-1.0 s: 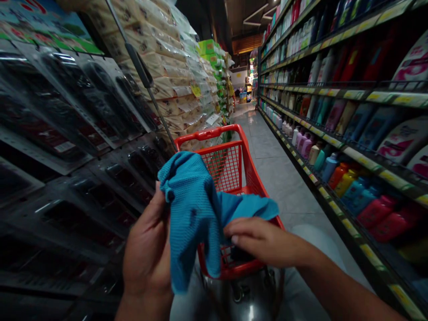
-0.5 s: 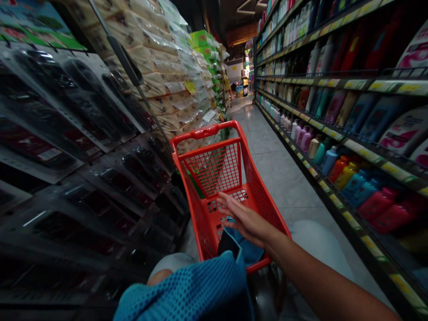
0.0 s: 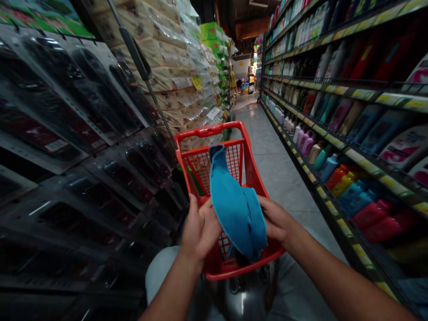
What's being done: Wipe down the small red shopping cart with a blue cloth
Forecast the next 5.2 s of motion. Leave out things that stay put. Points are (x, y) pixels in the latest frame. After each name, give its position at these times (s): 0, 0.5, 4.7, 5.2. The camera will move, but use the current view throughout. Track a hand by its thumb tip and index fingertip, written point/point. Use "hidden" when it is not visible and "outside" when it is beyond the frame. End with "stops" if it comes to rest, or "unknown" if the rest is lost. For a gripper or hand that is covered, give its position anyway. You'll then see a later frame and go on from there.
blue cloth: (237, 210) (239, 215) (228, 201) (224, 202)
left hand: (200, 188)/(225, 188) (226, 194)/(232, 199) unknown
right hand: (244, 194)/(238, 206) (247, 194)/(240, 199) (231, 214)/(231, 205) (226, 194)/(224, 187)

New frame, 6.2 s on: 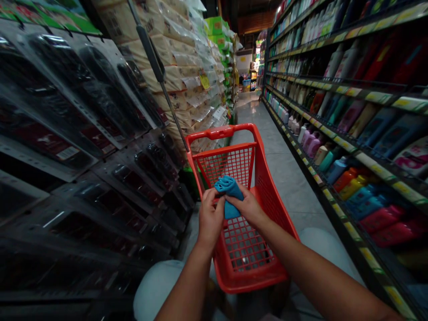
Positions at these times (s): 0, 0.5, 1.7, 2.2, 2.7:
blue cloth: (229, 194) (206, 236) (196, 185) (199, 191) (203, 193)
left hand: (221, 196)/(220, 192) (208, 254)/(206, 240) (194, 214)/(191, 204) (191, 174)/(183, 164) (192, 176)/(186, 165)
right hand: (224, 194)/(224, 177) (212, 237)/(195, 224) (197, 189)/(196, 174) (195, 190)/(197, 182) (201, 192)/(199, 184)

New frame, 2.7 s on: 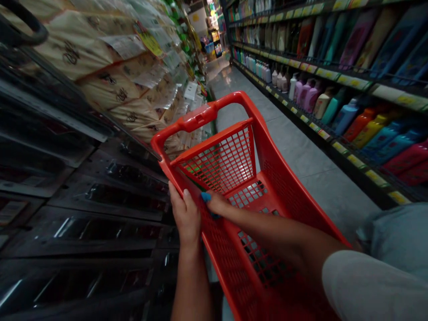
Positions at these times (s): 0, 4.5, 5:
small red shopping cart: (247, 207) (251, 198) (251, 188)
left hand: (186, 190)/(172, 178) (263, 253)/(263, 241) (334, 292)/(330, 293)
right hand: (205, 199)/(199, 190) (307, 235)/(310, 241) (300, 228)/(296, 229)

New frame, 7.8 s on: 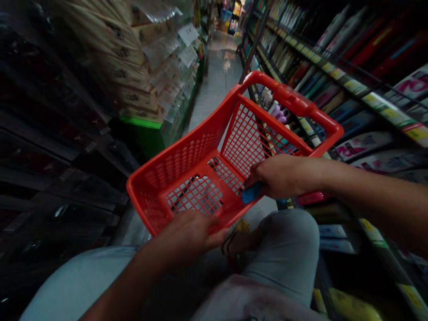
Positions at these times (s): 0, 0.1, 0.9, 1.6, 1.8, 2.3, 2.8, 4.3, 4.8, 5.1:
blue cloth: hidden (284, 156) (278, 156) (268, 157) (265, 162) (280, 148) hidden (231, 186) (245, 179) (226, 196)
small red shopping cart: (217, 169) (219, 160) (226, 155) (253, 161) (249, 160) (252, 157) (250, 158) (250, 155) (249, 155) (247, 151)
left hand: (225, 231)/(217, 233) (216, 222)/(208, 224) (211, 207)/(203, 209) (267, 169)/(247, 177) (268, 158)/(253, 165) (267, 160)/(252, 168) (267, 161)/(252, 168) (267, 157)/(253, 164) (266, 154)/(253, 161) (265, 153)/(252, 160)

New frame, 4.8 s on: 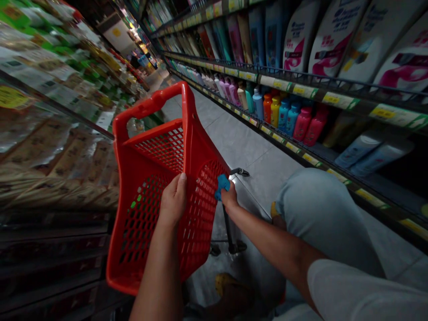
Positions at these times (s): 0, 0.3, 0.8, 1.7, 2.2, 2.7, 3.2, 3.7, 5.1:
blue cloth: (222, 185) (193, 232) (201, 234) (200, 259) (218, 231) (218, 232) (224, 199) (229, 202) (243, 193)
small red shopping cart: (171, 192) (166, 190) (169, 196) (173, 191) (172, 192) (168, 191) (161, 188) stops
left hand: (185, 176)/(190, 184) (183, 175)/(189, 183) (183, 202)/(187, 193) (181, 226)/(181, 210) (195, 238)/(196, 225) (199, 240)/(196, 233) (190, 234)/(190, 238) (205, 219)/(206, 208) (224, 196)/(220, 185)
right hand: (218, 191)/(219, 179) (203, 230)/(194, 211) (209, 242)/(201, 225) (205, 270)/(200, 249) (219, 239)/(218, 218) (220, 233)/(223, 213) (227, 208)/(232, 190) (228, 207)/(234, 190) (243, 198)/(248, 182)

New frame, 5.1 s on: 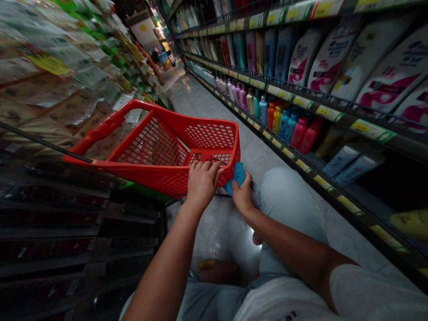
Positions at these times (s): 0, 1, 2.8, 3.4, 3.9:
blue cloth: (236, 177) (229, 157) hidden (180, 191) (203, 188)
small red shopping cart: (171, 153) (148, 178) (151, 186) (149, 179) (150, 178)
left hand: (219, 171)/(218, 164) (200, 155)/(201, 156) (187, 159)/(181, 166) (162, 173)/(157, 182) (163, 173)/(159, 183)
right hand: (235, 180)/(242, 168) (228, 160)/(234, 147) unknown

